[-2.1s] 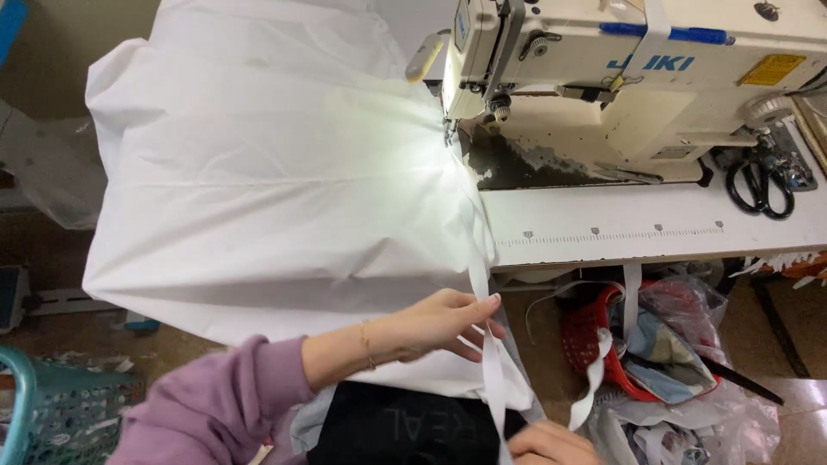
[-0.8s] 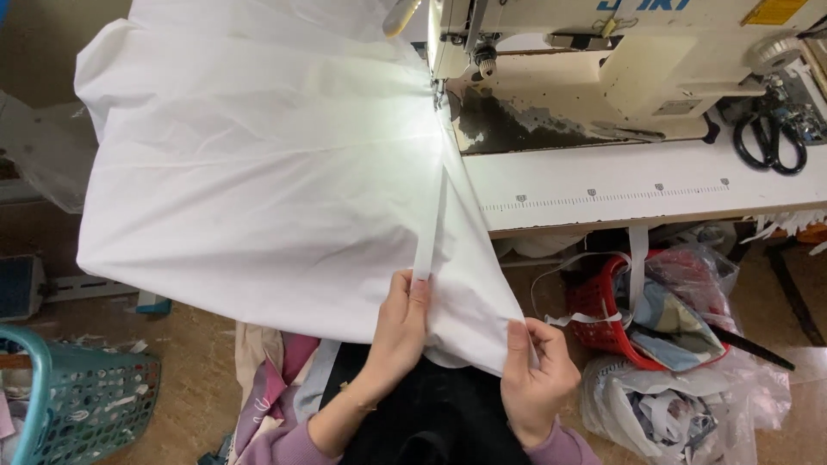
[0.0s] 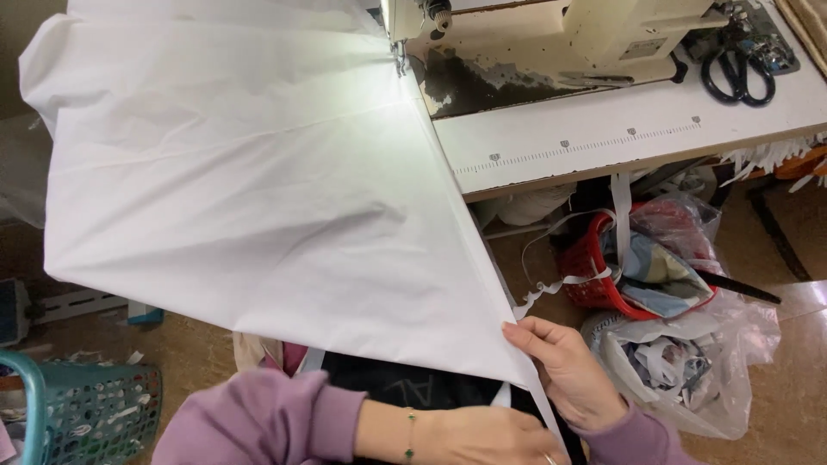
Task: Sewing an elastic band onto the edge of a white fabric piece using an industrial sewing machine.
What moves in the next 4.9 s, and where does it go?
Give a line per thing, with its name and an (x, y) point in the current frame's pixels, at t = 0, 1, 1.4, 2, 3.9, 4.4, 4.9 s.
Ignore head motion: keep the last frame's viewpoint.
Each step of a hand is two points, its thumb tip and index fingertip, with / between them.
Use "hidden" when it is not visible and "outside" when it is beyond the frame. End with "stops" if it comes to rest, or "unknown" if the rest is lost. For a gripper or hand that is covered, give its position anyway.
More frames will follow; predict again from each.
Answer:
white fabric piece: (252, 174) (279, 153) (261, 148) (253, 141) (216, 49) outside outside
white elastic band: (498, 300) (485, 254) (476, 234) (477, 227) hidden (400, 76) (395, 59)
left hand: (539, 460)/(534, 456) (453, 265)/(480, 252) (500, 305)/(506, 301) (519, 306)/(508, 308) outside outside outside
right hand: (506, 329)/(506, 338) (528, 346)/(511, 320) (525, 335)/(515, 316) (522, 276)/(522, 239) unknown

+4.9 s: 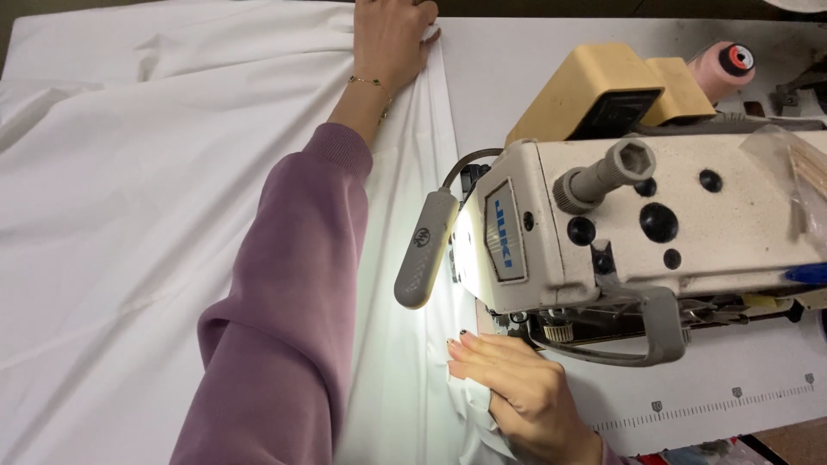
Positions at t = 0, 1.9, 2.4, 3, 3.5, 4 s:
white fabric piece: (207, 220) (241, 353) (236, 440) outside outside outside
white elastic band: (465, 329) outside outside outside outside outside
left hand: (433, 30)/(421, 30) (2, 222)/outside outside outside outside outside
right hand: (480, 374)/(451, 366) outside outside outside outside outside

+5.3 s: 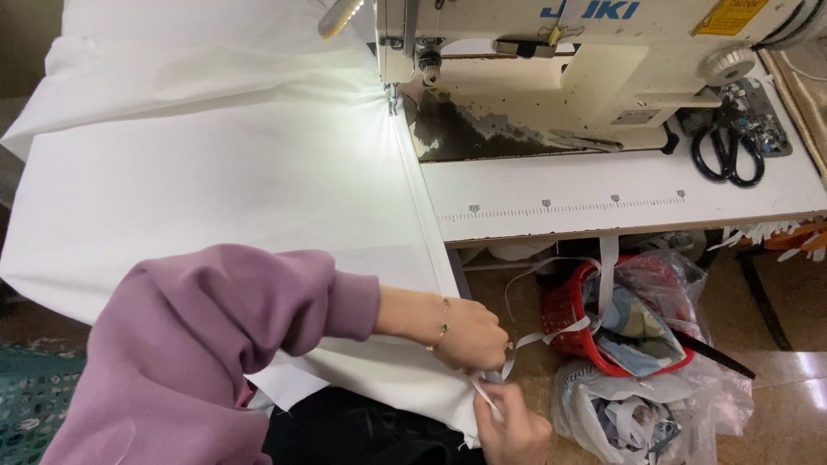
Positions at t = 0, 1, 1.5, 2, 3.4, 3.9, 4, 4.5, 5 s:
white fabric piece: (233, 181) (209, 158) (204, 93) (218, 28) (197, 26) (208, 164) (224, 162) (198, 172) (152, 177)
white elastic band: (443, 271) (430, 236) (410, 194) (395, 161) (390, 144) (424, 222) (430, 235) (457, 297) (293, 284)
left hand: (467, 364)/(468, 364) (353, 65)/(354, 45) (381, 66)/(375, 52) (400, 8)/(382, 10) (372, 0)/outside (5, 191)/outside outside outside (286, 246)/(307, 256)
right hand: (482, 391)/(484, 389) (451, 305)/(436, 306) unknown

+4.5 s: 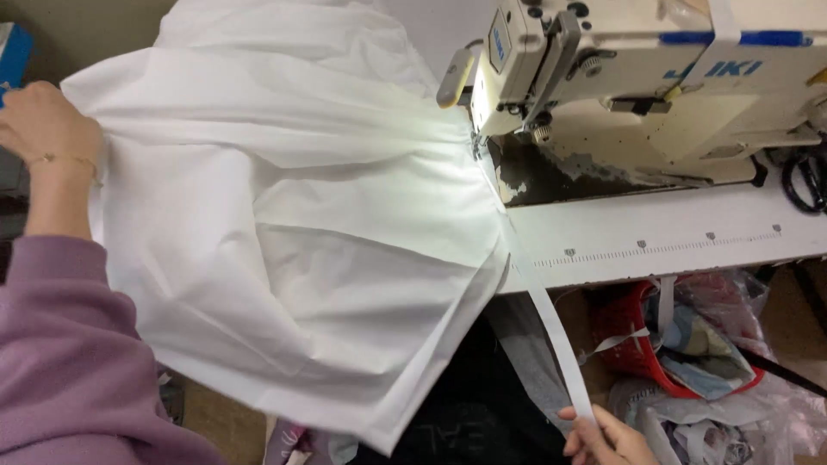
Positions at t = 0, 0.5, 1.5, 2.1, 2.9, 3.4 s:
white fabric piece: (291, 213) (311, 246) (447, 325) (458, 325) (412, 296) (424, 303)
white elastic band: (553, 329) (416, 331) (570, 349) (603, 386) (580, 351) (558, 358)
left hand: (76, 109)/(53, 105) (430, 304)/(446, 311) (588, 402)/(586, 421) outside (532, 265)/(534, 259) (519, 321)/(543, 324)
right hand: (575, 420)/(556, 417) (413, 385)/(407, 379) (626, 415)/(639, 396) (618, 422)/(609, 428) (624, 441)/(623, 415) (588, 445)/(580, 423)

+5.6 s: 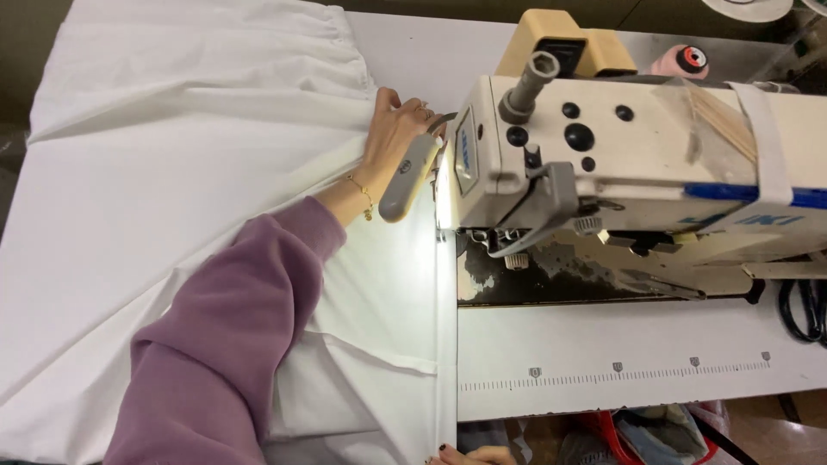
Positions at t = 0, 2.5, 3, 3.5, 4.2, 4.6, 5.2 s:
white fabric piece: (220, 226) outside (210, 460) outside outside outside outside
white elastic band: (447, 355) hidden outside outside outside outside outside
left hand: (434, 137)/(426, 134) (196, 457)/(147, 363) outside outside outside outside (470, 423)/(480, 399)

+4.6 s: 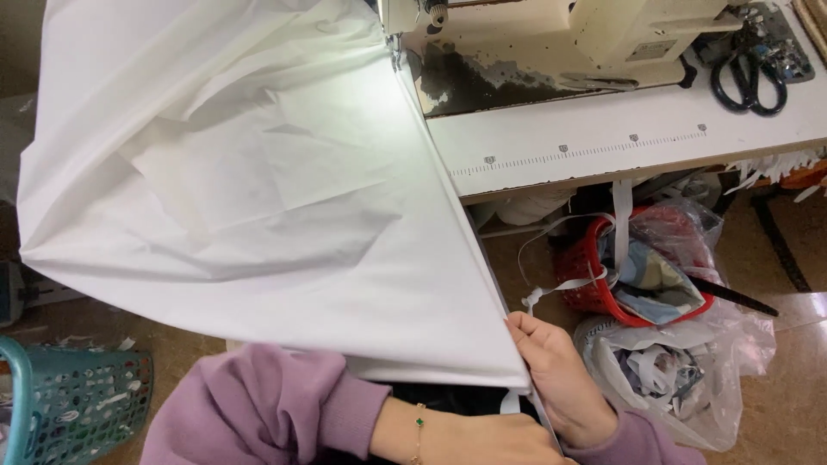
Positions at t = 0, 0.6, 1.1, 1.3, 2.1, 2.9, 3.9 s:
white fabric piece: (246, 187) (238, 162) (256, 148) (242, 140) (243, 120) (195, 14) outside
white elastic band: (496, 297) (488, 260) (458, 233) (455, 224) (462, 220) (426, 199) (418, 153)
left hand: outside (418, 144)/(427, 134) (495, 295)/(498, 297) (495, 307)/(496, 302) (523, 300)/(499, 298) (372, 12)/outside outside
right hand: (503, 324)/(500, 339) (527, 335)/(528, 315) (523, 343)/(494, 311) (516, 329)/(502, 310) (502, 260)/(498, 252) (417, 229)/(402, 216) (404, 90)/(373, 87)

